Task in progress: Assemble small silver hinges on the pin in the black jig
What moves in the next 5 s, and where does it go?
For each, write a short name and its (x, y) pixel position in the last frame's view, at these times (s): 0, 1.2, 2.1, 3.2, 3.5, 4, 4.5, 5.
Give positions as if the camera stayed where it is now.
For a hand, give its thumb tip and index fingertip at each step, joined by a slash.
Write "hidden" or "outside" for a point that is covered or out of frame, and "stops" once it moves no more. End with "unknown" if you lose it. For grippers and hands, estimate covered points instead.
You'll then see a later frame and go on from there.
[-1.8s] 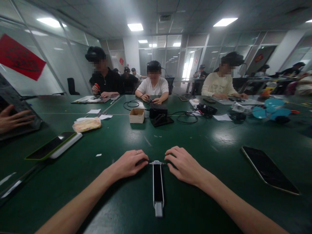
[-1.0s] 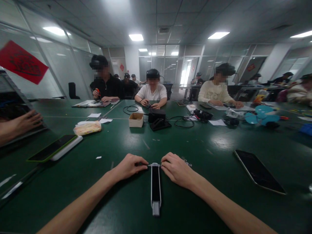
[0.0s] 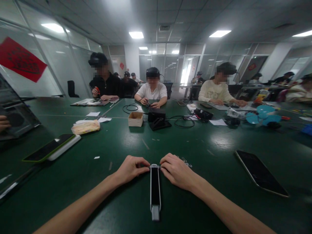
small silver hinge washer: hidden hidden (181, 159) (161, 167) hidden hidden hidden hidden
right hand: (161, 169)/(159, 169) (185, 157)/(182, 161) (182, 160)/(182, 161) (165, 169)/(160, 168) (163, 169)/(160, 167) stops

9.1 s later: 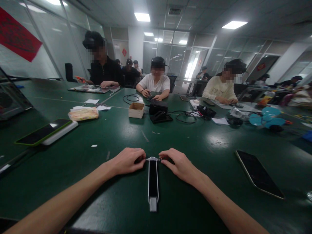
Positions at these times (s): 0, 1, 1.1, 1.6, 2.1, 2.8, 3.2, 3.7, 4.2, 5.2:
black and silver jig with pin: (153, 183) (153, 182) (153, 182) (151, 181) (152, 181) (152, 181) (152, 181) (153, 181) (147, 179) (133, 173)
small silver hinge washer: (160, 159) (160, 160) (160, 160) (159, 159) (159, 159) (160, 159) (160, 159) (160, 159) (160, 161) (154, 168)
right hand: (163, 162)/(158, 157) (162, 163)/(159, 158) (162, 163)/(159, 159) (162, 162)/(159, 160) (163, 162)/(159, 162) (162, 162)/(159, 159) (162, 161)/(160, 160) (162, 162)/(160, 160) (162, 164)/(161, 163) (156, 172)/(153, 171)

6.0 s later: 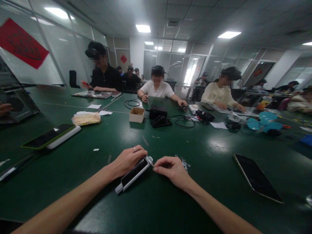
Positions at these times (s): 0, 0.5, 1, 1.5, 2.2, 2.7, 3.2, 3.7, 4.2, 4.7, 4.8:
black and silver jig with pin: (135, 174) (149, 179) (154, 182) (157, 182) (142, 183) (134, 180) (130, 186) (128, 186) (139, 183) (143, 184) (143, 184)
small silver hinge washer: (154, 167) (160, 158) (162, 158) (163, 157) (161, 168) (155, 176) (151, 185) (151, 187) (158, 166) stops
left hand: (143, 156)/(147, 157) (144, 155)/(148, 155) (146, 158)/(150, 159) (147, 160)/(150, 161) (149, 157)/(147, 163) (152, 157)/(147, 164) (152, 164)/(146, 171) (152, 167)/(147, 173) (150, 152)/(147, 161) (144, 155)/(143, 164) (144, 156)/(142, 164)
right hand: (153, 171)/(153, 168) (160, 160)/(161, 157) (161, 158)/(165, 159) (164, 158)/(165, 157) (160, 171)/(161, 170) (156, 179)/(156, 182) (160, 190)/(156, 193) (157, 190)/(154, 196) (156, 168)/(161, 168) (159, 169)/(162, 170) (159, 169)/(162, 170)

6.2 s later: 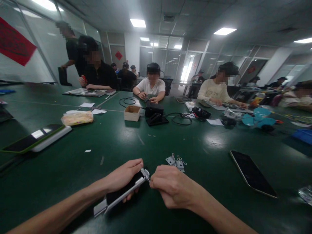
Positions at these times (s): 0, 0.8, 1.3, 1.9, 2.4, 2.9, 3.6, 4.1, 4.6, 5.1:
black and silver jig with pin: (124, 192) (122, 193) (125, 189) (123, 189) (122, 188) (127, 184) (140, 184) (141, 182) (145, 182) (142, 181)
small silver hinge washer: (150, 183) (147, 188) (149, 179) (146, 189) (147, 183) (149, 166) (155, 162) (153, 159) (154, 158) (154, 157)
right hand: (159, 187)/(154, 194) (155, 197)/(152, 202) (150, 182)/(149, 182) (153, 195)/(152, 199) (151, 187)/(145, 188) (148, 171)/(149, 168) (155, 165)/(158, 164) (155, 160)/(153, 157) (154, 159)/(154, 157) (155, 157)/(156, 156)

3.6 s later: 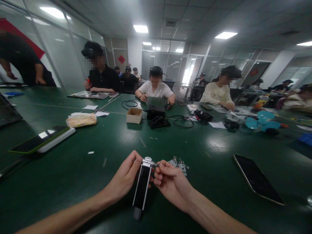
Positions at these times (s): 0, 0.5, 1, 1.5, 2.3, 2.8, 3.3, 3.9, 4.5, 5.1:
black and silver jig with pin: (142, 187) (144, 185) (147, 185) (145, 183) (144, 184) (144, 185) (150, 189) (151, 191) stops
left hand: (146, 158)/(141, 165) (146, 157)/(140, 164) (147, 157)/(142, 165) (146, 156)/(142, 163) (146, 156)/(141, 163) (146, 156)/(142, 164) (147, 163)/(148, 168) (144, 167)/(146, 168) stops
right hand: (157, 168)/(160, 166) (157, 163)/(156, 160) (156, 162)/(156, 160) (157, 160)/(158, 159) (156, 162)/(157, 162) (156, 165)/(155, 161) (157, 166)/(153, 164) (180, 153)/(178, 151) (190, 160)/(185, 161) (183, 160)/(177, 161)

